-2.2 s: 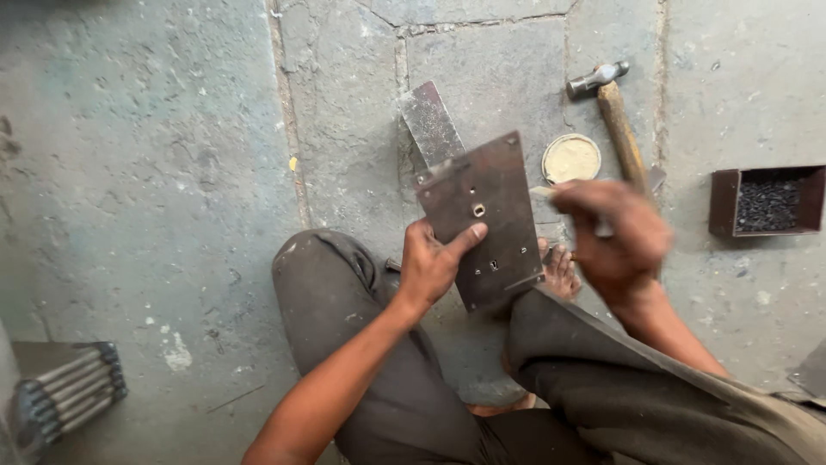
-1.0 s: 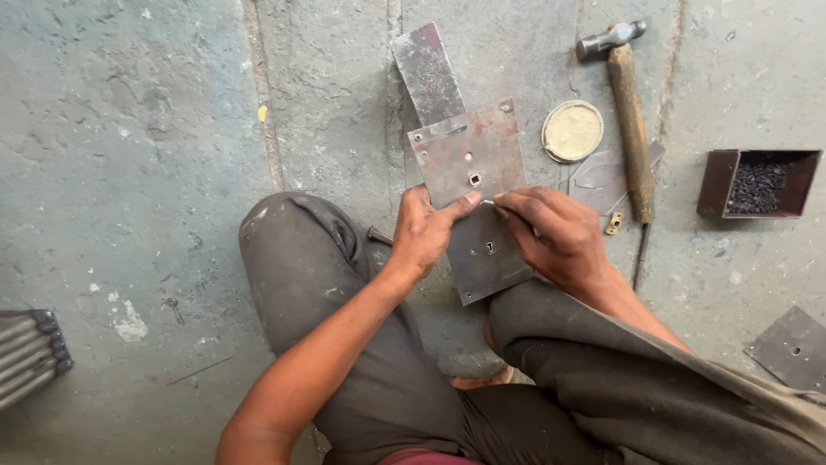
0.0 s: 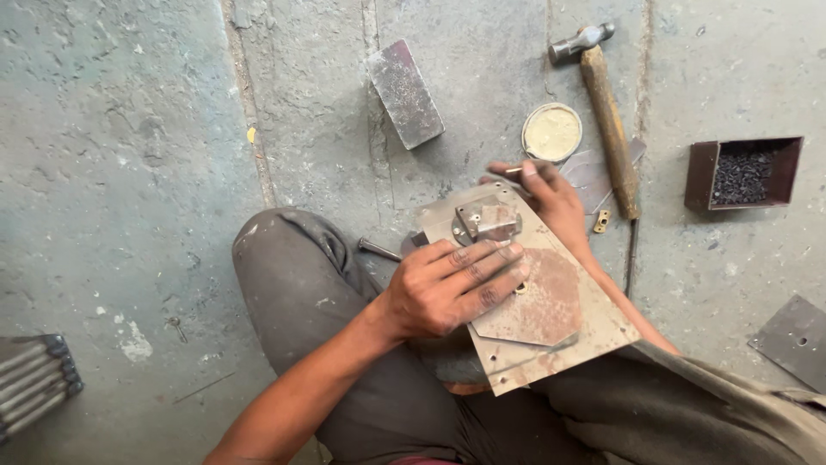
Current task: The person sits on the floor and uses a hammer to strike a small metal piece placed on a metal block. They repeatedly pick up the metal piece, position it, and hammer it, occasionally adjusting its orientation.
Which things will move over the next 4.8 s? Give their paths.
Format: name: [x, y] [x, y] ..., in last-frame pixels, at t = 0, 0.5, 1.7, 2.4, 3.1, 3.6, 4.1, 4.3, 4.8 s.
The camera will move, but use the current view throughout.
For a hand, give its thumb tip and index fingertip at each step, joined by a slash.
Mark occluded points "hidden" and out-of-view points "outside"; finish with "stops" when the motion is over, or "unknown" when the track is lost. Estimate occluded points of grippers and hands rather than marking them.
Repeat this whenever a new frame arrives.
rectangular steel lock plate: [527, 287] [505, 282] [494, 278] [475, 226] [465, 219] [459, 217] [443, 206] [428, 201] [418, 189]
rusty octagonal plate with tab: [527, 294] [504, 294] [489, 291] hidden hidden hidden hidden hidden hidden
wooden-handled ball-peen hammer: [605, 114] [605, 114] [605, 114] [605, 114] [605, 114] [605, 114] [605, 114] [599, 117] [644, 182]
thin applicator stick: [512, 171] [504, 166] [492, 171] [464, 195] [480, 213] [463, 219] hidden hidden hidden
left hand: [495, 287]/[518, 270] [480, 289]/[496, 268] [474, 292]/[494, 268] [474, 231]/[458, 223] [463, 218]/[451, 215] [455, 213]/[452, 203] [438, 208]/[430, 195] [423, 206]/[407, 182] [407, 195]/[391, 168]
right hand: [531, 166]/[514, 168] [521, 162]/[505, 168] [508, 164]/[497, 173] [478, 203]/[480, 191] [493, 213]/[488, 202] [472, 223]/[469, 214] [576, 145]/[592, 124] [599, 151]/[621, 118] [541, 162]/[562, 88]

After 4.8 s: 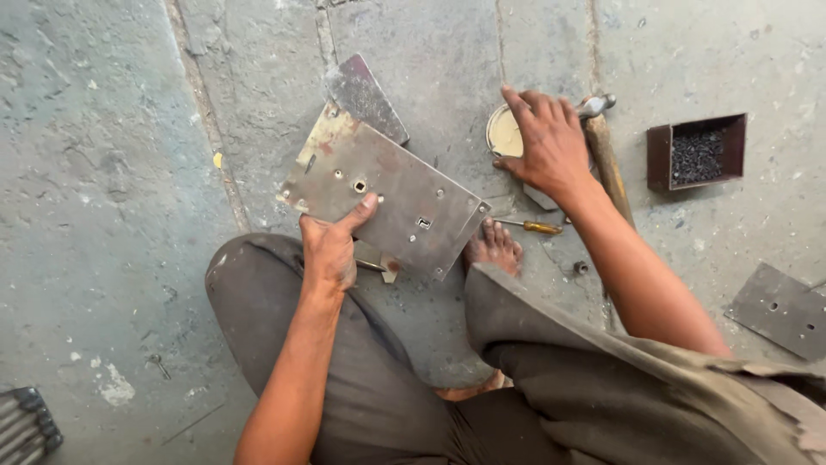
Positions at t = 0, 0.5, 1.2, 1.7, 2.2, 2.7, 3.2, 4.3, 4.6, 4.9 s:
rectangular steel lock plate: [385, 194] [374, 192] [389, 166] outside outside [496, 20] [486, 74] stops
rusty octagonal plate with tab: hidden hidden hidden [358, 193] [300, 211] [282, 183] [243, 167] stops
wooden-handled ball-peen hammer: [607, 168] [607, 168] [607, 168] [607, 168] [607, 168] [607, 168] [607, 168] [384, 114] [417, 117] [397, 146]
round lid of cream paste: [514, 132] [503, 154] [624, 47] stops
small leaf-shaped metal piece: [390, 269] [390, 269] [390, 269] [390, 269] [390, 269] [390, 269] hidden [373, 126] [351, 109] [344, 106]
small brass fitting: hidden hidden hidden [365, 192] [303, 217] [364, 228] stops
left hand: [372, 201]/[354, 175] [360, 199]/[345, 182] [369, 181]/[357, 167] [325, 206]/[364, 201] [246, 220]/[284, 199] [241, 156]/[263, 185] [388, 253]/[376, 240] [364, 147]/[325, 123] [343, 129]/[331, 125] [338, 122]/[334, 130]
right hand: [504, 156]/[516, 83] [497, 183]/[480, 120] [482, 164]/[476, 145] [535, 20]/[535, 11] outside [541, 56]/[538, 38] [557, 140]/[562, 124] [441, 163]/[407, 123] [460, 168]/[446, 128] [447, 182]/[426, 161]

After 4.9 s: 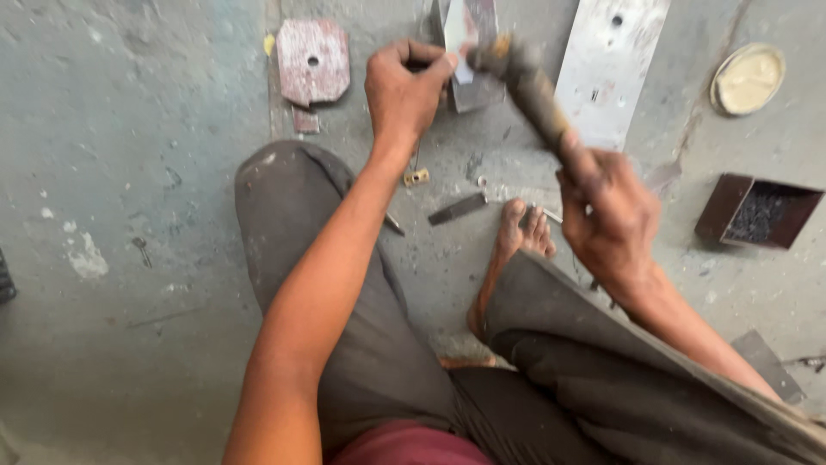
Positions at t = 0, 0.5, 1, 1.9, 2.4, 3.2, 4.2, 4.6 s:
rectangular steel lock plate: [610, 58] [610, 58] [610, 58] [610, 58] [651, 55] [522, 161] stops
wooden-handled ball-peen hammer: [542, 110] [606, 74] [551, 78] [602, 236] stops
small leaf-shaped metal piece: [458, 41] [465, 48] [472, 51] [546, 73] [768, 135] [531, 195] [529, 191] [537, 191]
left hand: [453, 56]/[442, 64] [477, 78]/[466, 78] [463, 73]/[437, 64] [548, 85]/[531, 72] [646, 62]/[636, 35] [508, 179]/[481, 161] [519, 189]/[508, 169] [507, 179]/[507, 170]
right hand: [565, 168]/[567, 138] [603, 154]/[628, 110] [576, 159]/[573, 104] [635, 170]/[653, 128] [777, 145]/[789, 128] [543, 202]/[551, 180] [525, 227]/[550, 161] [527, 226]/[549, 164]

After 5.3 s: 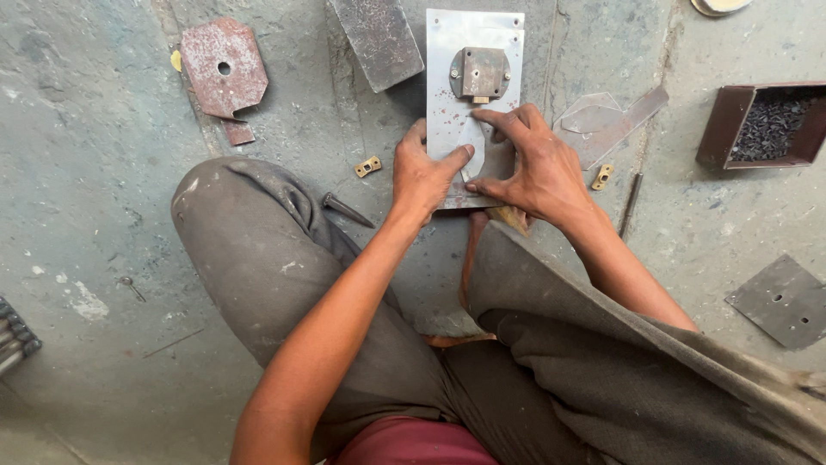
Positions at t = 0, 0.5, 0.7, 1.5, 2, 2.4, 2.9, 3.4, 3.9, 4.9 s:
rectangular steel lock plate: [472, 110] [470, 111] [470, 111] [493, 76] [479, 79] [428, 94] [422, 102] [424, 90] [417, 93] [423, 97]
thin applicator stick: hidden hidden hidden hidden hidden [541, 136] [456, 139] [437, 219] [452, 194] [440, 184]
small leaf-shaped metal piece: [472, 151] [472, 153] [472, 150] [490, 140] [468, 147] hidden hidden hidden hidden hidden
left hand: [469, 148]/[455, 128] [468, 150]/[452, 129] [467, 149]/[452, 130] [479, 142]/[455, 94] [453, 143]/[463, 93] [432, 125]/[492, 116] [434, 152]/[479, 165] [409, 126]/[471, 130] [416, 128]/[466, 138] [429, 144]/[473, 154]
right hand: [474, 192]/[478, 114] [473, 189]/[475, 118] [472, 190]/[473, 119] outside outside [578, 131]/[584, 123] [470, 146]/[487, 117] [478, 220]/[462, 204] [473, 199]/[473, 183] [471, 201]/[458, 183]

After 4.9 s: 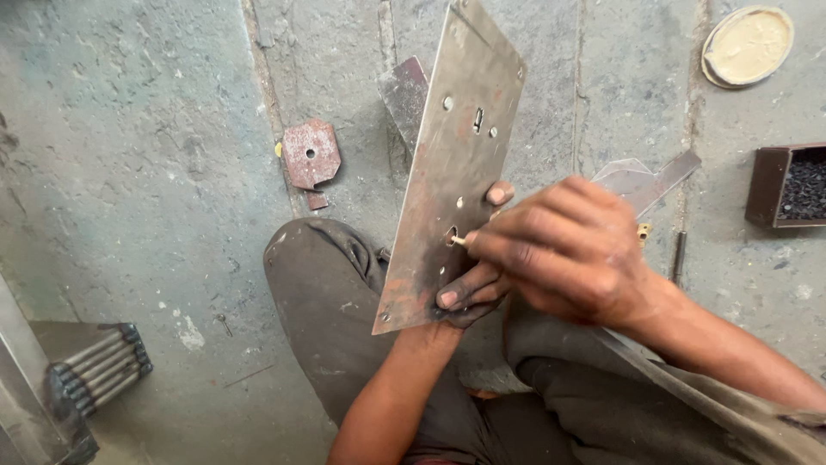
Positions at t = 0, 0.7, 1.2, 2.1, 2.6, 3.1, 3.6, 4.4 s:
rectangular steel lock plate: [452, 171] [462, 170] [463, 171] [495, 152] [498, 142] [399, 80] outside outside
rusty octagonal plate with tab: [310, 154] [310, 154] [310, 154] [310, 154] [310, 154] [310, 154] [310, 154] [312, 120]
metal anvil block: [404, 99] [404, 99] [404, 99] [404, 99] [404, 99] [404, 99] [404, 99] [508, 103]
small leaf-shaped metal piece: hidden hidden hidden [499, 199] [507, 190] [647, 153] [672, 112] [672, 112]
left hand: [459, 205]/[493, 215] [463, 213]/[493, 223] [464, 216]/[490, 224] [495, 197]/[459, 168] [491, 185]/[466, 168] [328, 96]/[340, 76] [267, 65]/[228, 65] [351, 139]/[275, 97]
right hand: [487, 254]/[472, 240] [489, 246]/[471, 234] [496, 250]/[476, 236] [796, 70]/[807, 47] [504, 212]/[520, 158] [669, 136]/[663, 121] [560, 143]/[603, 82] [517, 118]/[553, 61]

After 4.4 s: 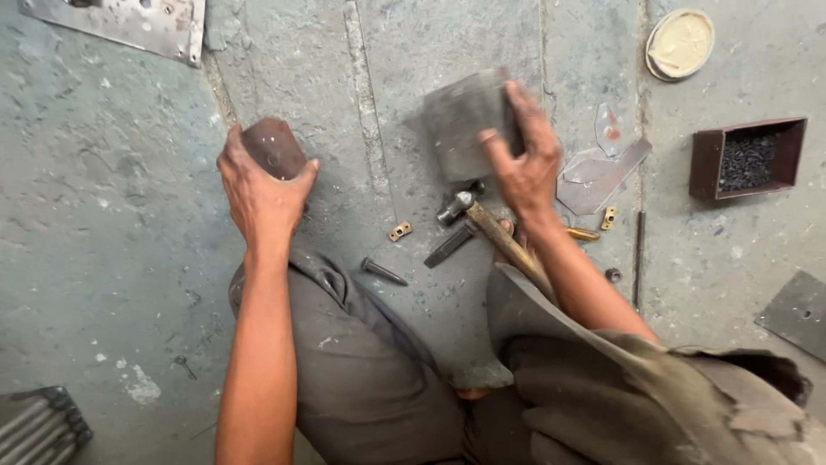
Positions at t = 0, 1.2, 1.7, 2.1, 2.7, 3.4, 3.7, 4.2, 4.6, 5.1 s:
rusty octagonal plate with tab: [274, 150] [537, 138] [487, 158] stops
wooden-handled ball-peen hammer: [501, 238] [501, 238] [501, 238] [546, 291] outside [680, 329] hidden [633, 341] [751, 375] [712, 361]
flat steel chisel: [449, 245] [449, 245] [449, 245] [457, 246] [471, 198] [486, 178] [494, 172] [487, 175] [493, 164] [514, 167]
left hand: [316, 168]/[229, 127] [448, 181]/[457, 72] [419, 181]/[414, 141] [437, 233]/[437, 228] [482, 171]/[484, 153] [491, 164]/[487, 131] [494, 154]/[496, 123] [492, 153]/[484, 118] [503, 149]/[496, 111] [508, 152]/[507, 118]
right hand: [483, 139]/[513, 86] [597, 138]/[595, 129] [560, 169]/[572, 148] [567, 268]/[581, 246] outside [610, 273]/[629, 275] [790, 303]/outside [589, 304]/[621, 296] [644, 287]/[672, 291] [590, 262]/[624, 241]

